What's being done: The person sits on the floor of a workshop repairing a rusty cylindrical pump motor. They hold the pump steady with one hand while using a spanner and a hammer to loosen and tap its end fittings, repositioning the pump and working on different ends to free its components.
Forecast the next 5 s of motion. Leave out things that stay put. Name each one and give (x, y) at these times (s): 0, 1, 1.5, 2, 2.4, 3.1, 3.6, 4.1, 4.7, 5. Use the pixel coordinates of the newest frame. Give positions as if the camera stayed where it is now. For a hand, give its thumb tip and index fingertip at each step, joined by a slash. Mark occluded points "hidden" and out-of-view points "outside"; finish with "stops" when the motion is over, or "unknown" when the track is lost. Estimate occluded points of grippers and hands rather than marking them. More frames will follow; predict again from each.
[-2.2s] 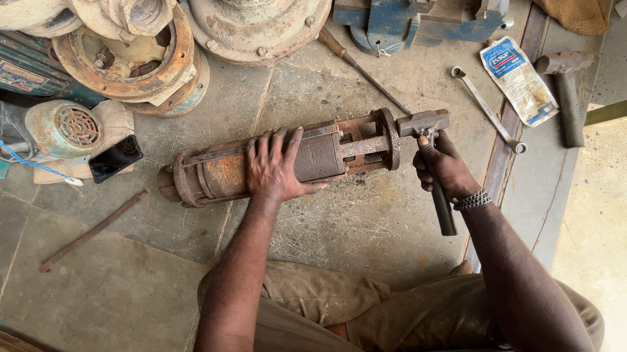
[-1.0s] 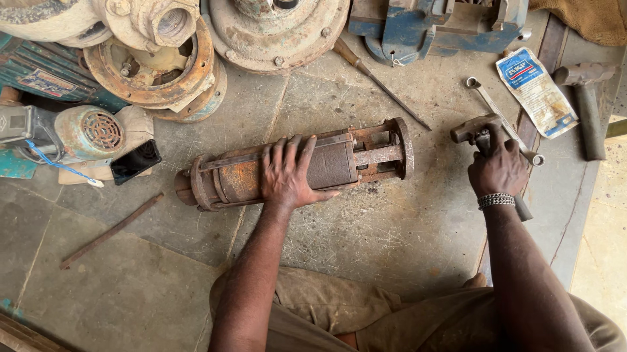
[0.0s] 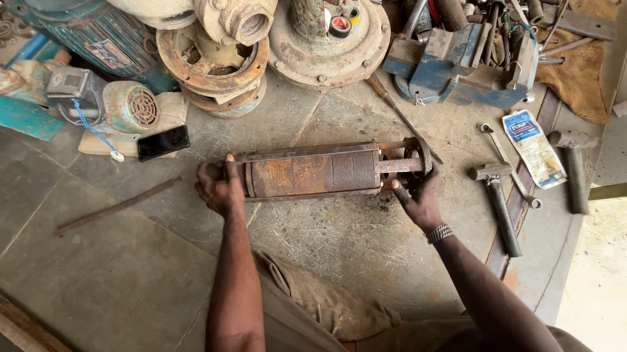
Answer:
rusty cylindrical pump: (313, 172) (388, 184) (392, 181) (395, 182) (395, 184) (345, 218) (341, 225) (336, 216) (321, 154) (325, 152)
left hand: (232, 159)/(204, 164) (383, 254)/(353, 244) (403, 268)/(404, 260) (405, 110)/(374, 85) (399, 113)/(371, 90) (297, 169)/(273, 161) (278, 175)/(274, 164) (282, 165)/(264, 156) (263, 154)/(245, 147) (269, 155)/(261, 146)
right hand: (392, 182)/(428, 156) (392, 102)/(413, 100) (384, 247)/(428, 191) (385, 253)/(415, 192) (391, 258)/(412, 196) (392, 281)/(369, 219) (442, 265)/(460, 266) (468, 265)/(472, 258) (434, 125)/(438, 117) (422, 125)/(423, 134)

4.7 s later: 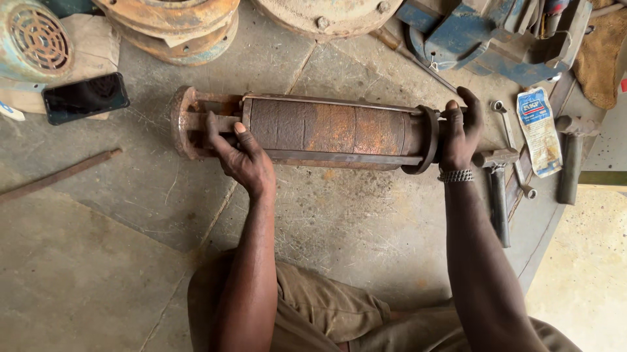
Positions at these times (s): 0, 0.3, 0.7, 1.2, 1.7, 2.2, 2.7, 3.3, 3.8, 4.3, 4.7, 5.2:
rusty cylindrical pump: (315, 132) (318, 127) (320, 144) (323, 148) stops
left hand: (239, 126)/(212, 114) (245, 127)/(234, 112) (257, 131)/(248, 118) (257, 133)/(251, 120) (254, 132)/(235, 118) (358, 142)/(344, 117) stops
right hand: (452, 102)/(454, 91) (435, 100)/(431, 108) (443, 120)/(435, 129) (450, 131)/(436, 136) (434, 133)/(424, 138) (450, 158)/(445, 164) (439, 165)/(421, 176) (430, 166)/(417, 186) (435, 163)/(421, 188) (428, 167)/(414, 184) (447, 169)/(419, 190) (410, 180)/(404, 175)

